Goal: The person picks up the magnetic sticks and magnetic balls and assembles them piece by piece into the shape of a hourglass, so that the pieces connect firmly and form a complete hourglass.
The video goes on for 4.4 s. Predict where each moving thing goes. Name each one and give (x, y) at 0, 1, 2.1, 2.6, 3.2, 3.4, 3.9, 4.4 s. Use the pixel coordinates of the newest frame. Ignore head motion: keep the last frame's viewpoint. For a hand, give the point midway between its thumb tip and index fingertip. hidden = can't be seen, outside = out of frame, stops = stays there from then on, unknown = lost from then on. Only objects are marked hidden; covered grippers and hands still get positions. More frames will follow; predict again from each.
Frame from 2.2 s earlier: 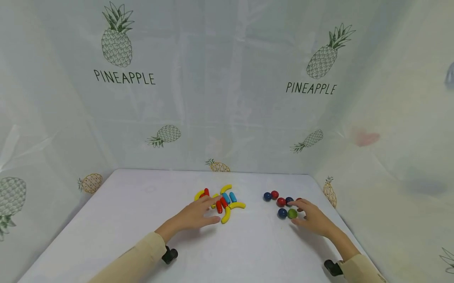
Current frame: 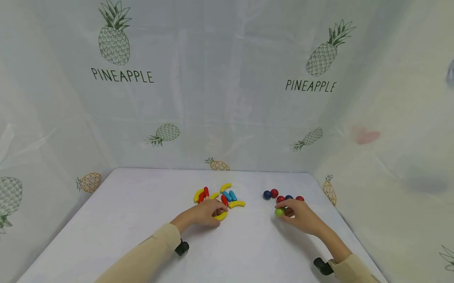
green magnetic ball: (279, 212) (255, 218) (239, 216) (234, 216) (232, 214) (230, 214) (228, 214) (227, 213)
right hand: (281, 216) (255, 221) (239, 220) (234, 219) (233, 217) (232, 217) (237, 208) (238, 207)

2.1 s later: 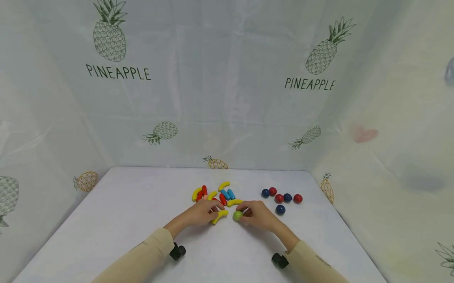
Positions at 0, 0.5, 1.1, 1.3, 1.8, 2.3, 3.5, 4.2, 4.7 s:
yellow curved magnetic stick: (219, 216) (219, 217) (220, 220) (218, 222) (216, 222) (216, 221) (214, 224) (213, 230) (211, 232)
green magnetic ball: (238, 215) (232, 215) (231, 213) (229, 213) (227, 213) (226, 212) (224, 214) (217, 215) (215, 216)
yellow curved magnetic stick: (235, 201) (235, 201) (235, 201) (235, 201) (235, 201) (234, 204) (235, 210) (229, 210) (226, 210)
right hand: (238, 219) (232, 218) (231, 216) (230, 216) (236, 207) (237, 206) (237, 212) (232, 212) (229, 214)

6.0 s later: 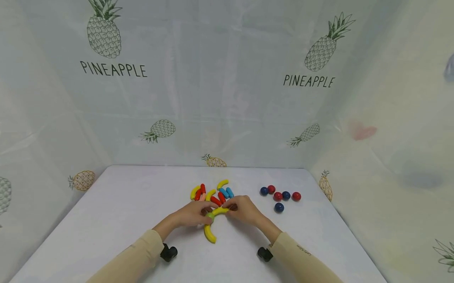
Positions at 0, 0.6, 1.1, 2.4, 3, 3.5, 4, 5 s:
dark blue magnetic ball: (279, 208) (279, 208) (279, 208) hidden (279, 208) (264, 211) (245, 210) (228, 212)
right hand: (225, 213) (224, 213) (224, 214) (268, 207) (280, 212) (266, 215) (245, 214) (226, 215)

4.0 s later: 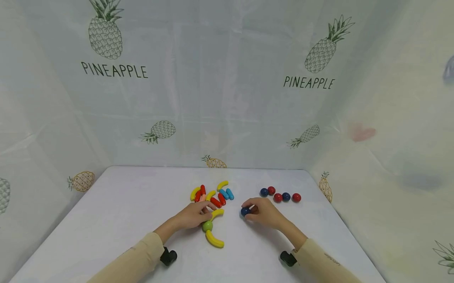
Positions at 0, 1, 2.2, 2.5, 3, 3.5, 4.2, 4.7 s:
dark blue magnetic ball: (245, 211) (228, 213) (222, 212) stops
right hand: (245, 215) (227, 216) (230, 209) (233, 202) (228, 188) (224, 184) (225, 186) (225, 189)

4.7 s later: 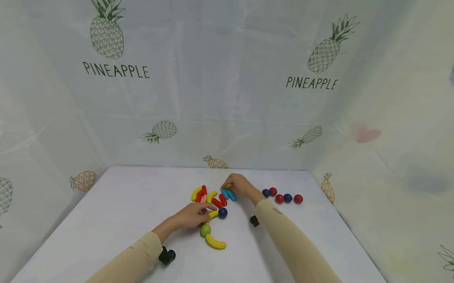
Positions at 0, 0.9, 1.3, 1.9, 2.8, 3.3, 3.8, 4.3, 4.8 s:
yellow curved magnetic stick: (214, 244) (214, 243) (214, 243) (216, 244) (216, 247) (216, 250) (221, 250) stops
green magnetic ball: (205, 230) (205, 230) (205, 230) (205, 231) (204, 236) (203, 242) (205, 245) stops
yellow curved magnetic stick: (211, 215) (211, 216) (211, 216) (211, 216) (207, 220) (201, 229) (200, 233) stops
dark blue magnetic ball: (223, 213) (222, 213) (221, 213) (221, 213) (217, 214) (212, 217) (209, 218) (206, 219) (205, 220)
yellow curved magnetic stick: (229, 186) (239, 186) (244, 191) (238, 211) (229, 214) (224, 214) (221, 214) (217, 212) (216, 212)
right hand: (226, 189) (239, 187) (244, 193) (238, 213) (228, 216) (224, 217) (224, 217) (221, 214) (220, 216)

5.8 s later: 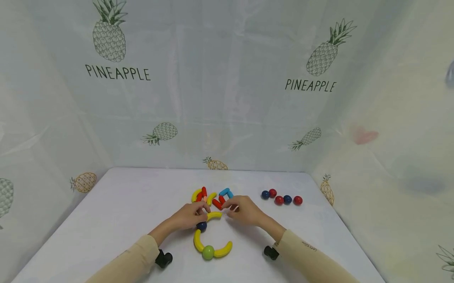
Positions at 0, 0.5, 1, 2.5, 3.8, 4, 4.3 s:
yellow curved magnetic stick: (223, 252) (224, 252) (224, 251) (227, 249) (238, 244) stops
green magnetic ball: (208, 252) (208, 252) (208, 253) (210, 251) (226, 251) stops
yellow curved magnetic stick: (197, 240) (197, 240) (197, 241) (199, 240) (210, 247) stops
dark blue magnetic ball: (265, 194) (265, 194) (263, 196) (229, 216) (223, 214) stops
right hand: (226, 213) (264, 195) (265, 198) (230, 219) (224, 217) (225, 218) (233, 223)

